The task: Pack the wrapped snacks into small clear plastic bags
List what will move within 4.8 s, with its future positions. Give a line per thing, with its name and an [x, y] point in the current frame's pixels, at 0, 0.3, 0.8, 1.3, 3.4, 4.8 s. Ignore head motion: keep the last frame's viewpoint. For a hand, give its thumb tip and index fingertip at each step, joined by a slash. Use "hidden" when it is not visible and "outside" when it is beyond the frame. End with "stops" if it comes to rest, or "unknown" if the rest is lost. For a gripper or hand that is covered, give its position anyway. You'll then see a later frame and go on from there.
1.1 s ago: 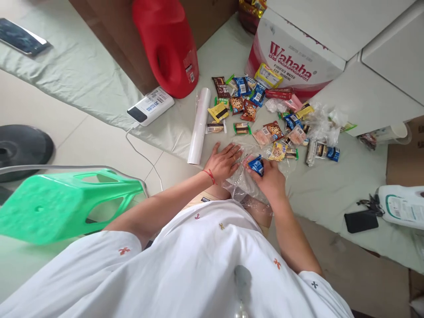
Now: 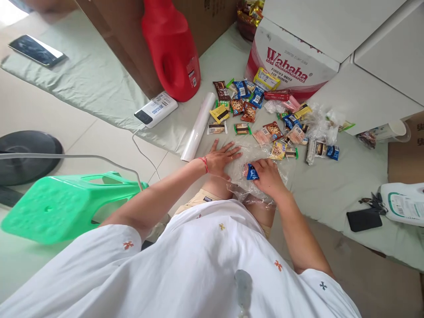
blue and pink snack packets: [252, 172] [257, 176] [260, 174] [260, 174] [260, 174] [252, 168]
clear plastic bag: [253, 177] [255, 177] [266, 182] [265, 180] [270, 180] [256, 173]
left hand: [231, 178]/[244, 155] [225, 175]/[243, 154] [235, 188]/[245, 182] [225, 174]/[237, 158] [237, 185]/[248, 182] [235, 157]/[239, 148]
right hand: [255, 178]/[251, 164] [258, 183]/[255, 164] [273, 198]/[267, 194] [278, 167]/[275, 167] [292, 138]/[289, 133] [250, 177]/[251, 165]

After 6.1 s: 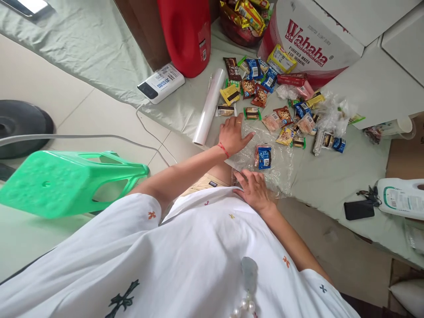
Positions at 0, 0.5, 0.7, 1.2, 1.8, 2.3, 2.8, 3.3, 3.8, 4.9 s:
blue and pink snack packets: [264, 157] [264, 157] [264, 157] [264, 157] [267, 164] [264, 165] [258, 159] [262, 159] [263, 159] [266, 167]
clear plastic bag: [264, 163] [267, 161] [273, 163] [274, 167] [274, 170] [272, 170] [256, 157] [253, 155] [259, 160] [268, 175]
left hand: [253, 133]/[243, 114] [259, 130]/[259, 128] [276, 134]/[271, 132] [279, 129]/[283, 124] [274, 156]/[271, 163] [271, 158]/[271, 164] [259, 151]/[264, 143] [250, 146]/[253, 136] [265, 152]/[263, 150] [270, 165]/[267, 161]
right hand: [235, 189]/[235, 174] [267, 179]/[266, 177] [280, 183]/[279, 186] [273, 189]/[273, 192] [277, 192]/[276, 196] [283, 158]/[288, 162] [257, 168]/[258, 169] [259, 170]/[252, 166] [259, 170]/[252, 162] [275, 193]/[276, 185]

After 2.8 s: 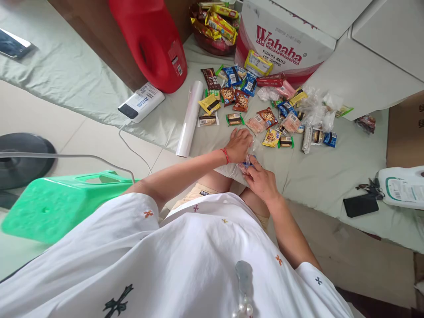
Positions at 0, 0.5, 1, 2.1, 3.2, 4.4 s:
blue and pink snack packets: [248, 163] [251, 163] [252, 163] [257, 171] [256, 172] [250, 178]
clear plastic bag: [244, 163] [241, 161] [247, 165] [259, 180] [256, 172] [250, 178]
left hand: [246, 156]/[250, 148] [236, 152]/[239, 142] [250, 157]/[248, 155] [257, 169]/[255, 165] [253, 165]/[250, 157] [251, 163]/[251, 159]
right hand: [244, 174]/[246, 175] [247, 175]/[240, 172] [247, 176]/[240, 168] [267, 197]/[268, 189] [259, 164]/[264, 161] [262, 169]/[256, 167]

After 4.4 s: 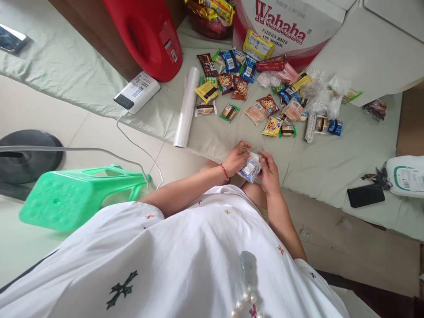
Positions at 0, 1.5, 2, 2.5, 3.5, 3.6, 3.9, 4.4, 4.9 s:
blue and pink snack packets: [250, 168] [407, 113] hidden hidden hidden hidden hidden hidden hidden
clear plastic bag: [250, 168] [407, 113] hidden hidden hidden hidden hidden hidden hidden
clear plastic bag: hidden hidden hidden [351, 106] [291, 153] [285, 154] [270, 163] [264, 161] [267, 161]
folded white plastic bag: hidden hidden hidden [351, 105] [263, 128] stops
left hand: [251, 152]/[252, 148] [221, 138]/[220, 141] [230, 140]/[232, 142] [230, 143]/[232, 144] [280, 165]/[277, 155] [282, 169]/[278, 167] [275, 160]/[268, 160] [267, 155]/[261, 155] [257, 144]/[255, 155]
right hand: [262, 158]/[257, 157] outside [342, 128]/[342, 128] [347, 117]/[345, 119] [295, 162]/[295, 167] [288, 162]/[288, 167] [273, 163]/[275, 163] [267, 162]/[269, 163] [281, 164]/[280, 166]

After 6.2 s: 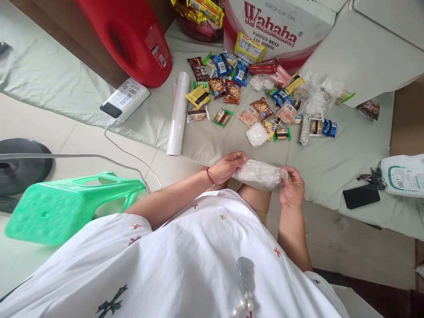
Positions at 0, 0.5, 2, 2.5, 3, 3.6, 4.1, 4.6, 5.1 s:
clear plastic bag: [261, 174] [260, 171] [268, 182] [265, 170] [261, 170] [258, 184] [265, 182] [273, 170] [277, 170]
left hand: [250, 158]/[243, 163] [247, 151]/[247, 160] [270, 176]/[267, 173] [246, 149]/[239, 151] [240, 141]/[235, 143] [248, 178]/[244, 168] [239, 160]/[231, 159] [240, 153]/[239, 140] [258, 173]/[261, 177]
right hand: [283, 169]/[281, 170] [266, 172]/[261, 170] [282, 171]/[278, 173] [295, 170]/[291, 176] [273, 186]/[280, 175] [292, 168]/[293, 170] [308, 176]/[312, 178] [300, 154]/[302, 156] [294, 161]/[288, 174]

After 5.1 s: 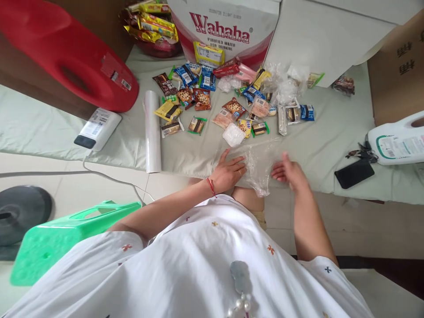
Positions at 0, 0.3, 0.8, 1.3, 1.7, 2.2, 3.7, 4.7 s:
clear plastic bag: [257, 166] [261, 173] [251, 168] [251, 168] [251, 168] [251, 168] [252, 168] [264, 174]
green-edged snack packet: [260, 128] [260, 128] [260, 128] [260, 129] [269, 135] hidden [254, 167] [259, 167]
brown cookie packet: [234, 109] [234, 109] [234, 109] [234, 109] [234, 109] [233, 109] [254, 164] [258, 167]
left hand: [243, 173]/[247, 175] [229, 181]/[241, 178] [235, 169]/[238, 158] [231, 182]/[236, 159] [231, 181]/[236, 159] [231, 180]/[237, 159] [228, 155]/[217, 139] [238, 176]/[247, 175]
right hand: [275, 153]/[275, 167] [279, 163]/[284, 165] [269, 172]/[269, 161] [268, 137]/[264, 128] [266, 137]/[273, 135] [227, 110]/[236, 102] [261, 145]/[257, 133] [278, 178]/[269, 176]

